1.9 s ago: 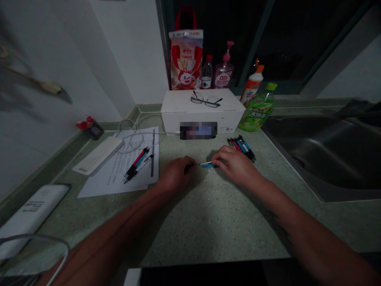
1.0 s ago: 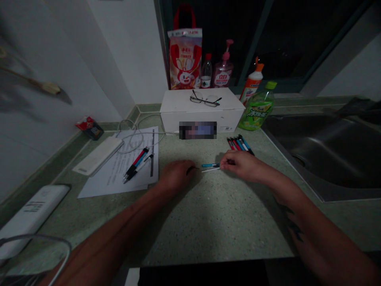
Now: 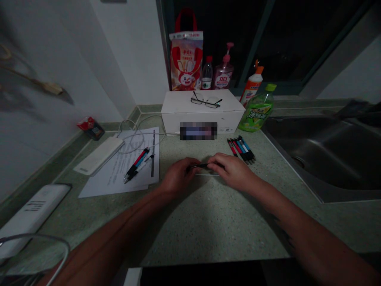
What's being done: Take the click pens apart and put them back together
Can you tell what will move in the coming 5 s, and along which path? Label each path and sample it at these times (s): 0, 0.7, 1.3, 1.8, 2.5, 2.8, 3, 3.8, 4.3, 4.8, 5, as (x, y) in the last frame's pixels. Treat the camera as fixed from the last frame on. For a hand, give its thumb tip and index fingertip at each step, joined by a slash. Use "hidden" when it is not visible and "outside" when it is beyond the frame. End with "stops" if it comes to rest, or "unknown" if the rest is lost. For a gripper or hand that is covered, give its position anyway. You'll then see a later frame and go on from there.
black pen barrel: (206, 166) (205, 165) (205, 166) (206, 166) (209, 165) (207, 178) (207, 182) (207, 173) (208, 170) (206, 168) (205, 167)
left hand: (197, 170)/(199, 164) (196, 167)/(196, 169) (195, 168)/(195, 171) (196, 169)/(198, 172) (194, 166)/(195, 170) (187, 167)/(190, 169) (186, 167)/(189, 169) (187, 169)/(189, 169) (191, 172)/(192, 174) (192, 163)/(195, 164) (195, 164)/(195, 165)
right hand: (209, 166)/(208, 168) (208, 160)/(212, 171) (209, 162)/(210, 168) (206, 166)/(205, 169) (208, 166)/(206, 163) (205, 181)/(202, 179) (205, 187)/(203, 182) (206, 176)/(205, 174) (207, 174)/(207, 171) (204, 171)/(204, 169) (203, 171)/(204, 168)

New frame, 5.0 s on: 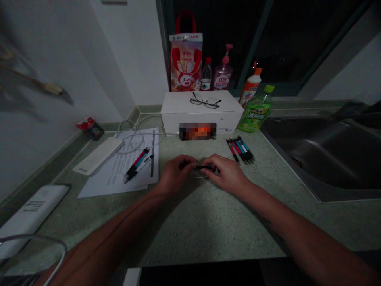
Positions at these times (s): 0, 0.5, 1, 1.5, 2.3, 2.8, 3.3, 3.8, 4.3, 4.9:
black pen barrel: (205, 167) (207, 166) (207, 165) (204, 164) (210, 183) (210, 186) stops
black pen grip section: (188, 165) (188, 166) (188, 167) (188, 166) (195, 180) hidden hidden hidden hidden hidden
left hand: (195, 164)/(195, 164) (197, 166)/(196, 166) (197, 167)/(198, 166) (196, 167)/(198, 165) (201, 182)/(204, 181) (195, 169)/(196, 171) (190, 173)/(192, 175) (196, 173)/(196, 174) (198, 169)/(200, 168) (201, 169)/(203, 171)
right hand: (203, 170)/(203, 168) (204, 168)/(205, 167) (204, 169)/(202, 161) (204, 167)/(203, 166) (209, 165)/(210, 168) (213, 175)/(212, 177) (213, 174)/(212, 176) (210, 170)/(210, 171) (209, 171)/(208, 172) (210, 167)/(208, 165)

